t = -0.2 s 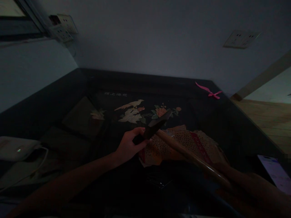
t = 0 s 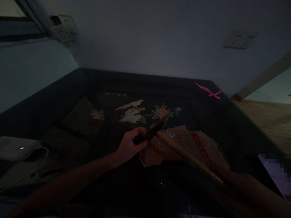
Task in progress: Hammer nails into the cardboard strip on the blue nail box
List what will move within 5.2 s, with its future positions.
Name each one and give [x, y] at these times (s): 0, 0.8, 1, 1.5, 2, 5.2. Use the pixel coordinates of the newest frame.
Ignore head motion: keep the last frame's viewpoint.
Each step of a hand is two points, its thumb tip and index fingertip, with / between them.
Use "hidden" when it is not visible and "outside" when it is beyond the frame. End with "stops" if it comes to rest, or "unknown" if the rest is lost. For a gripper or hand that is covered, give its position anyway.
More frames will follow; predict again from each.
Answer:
wooden-handled hammer: [178, 149] [268, 131] [284, 148] outside [262, 141] hidden
left hand: [148, 140]/[146, 139] [158, 200]/[166, 199] [152, 189]/[157, 185] [163, 177]/[166, 174] [187, 204]/[190, 199] [150, 140]/[150, 134]
right hand: [215, 184]/[200, 168] [230, 175]/[225, 169] [233, 185]/[229, 180] [233, 189]/[230, 184] [227, 188]/[222, 181] unknown

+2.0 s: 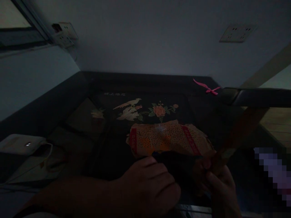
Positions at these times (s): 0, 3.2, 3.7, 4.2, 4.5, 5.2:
wooden-handled hammer: [241, 128] hidden hidden hidden [207, 121] [210, 128]
left hand: [168, 186]/[173, 184] [141, 133]/[142, 128] [140, 134]/[142, 128] [141, 134]/[143, 128] [136, 134]/[140, 126] [159, 180]/[163, 177]

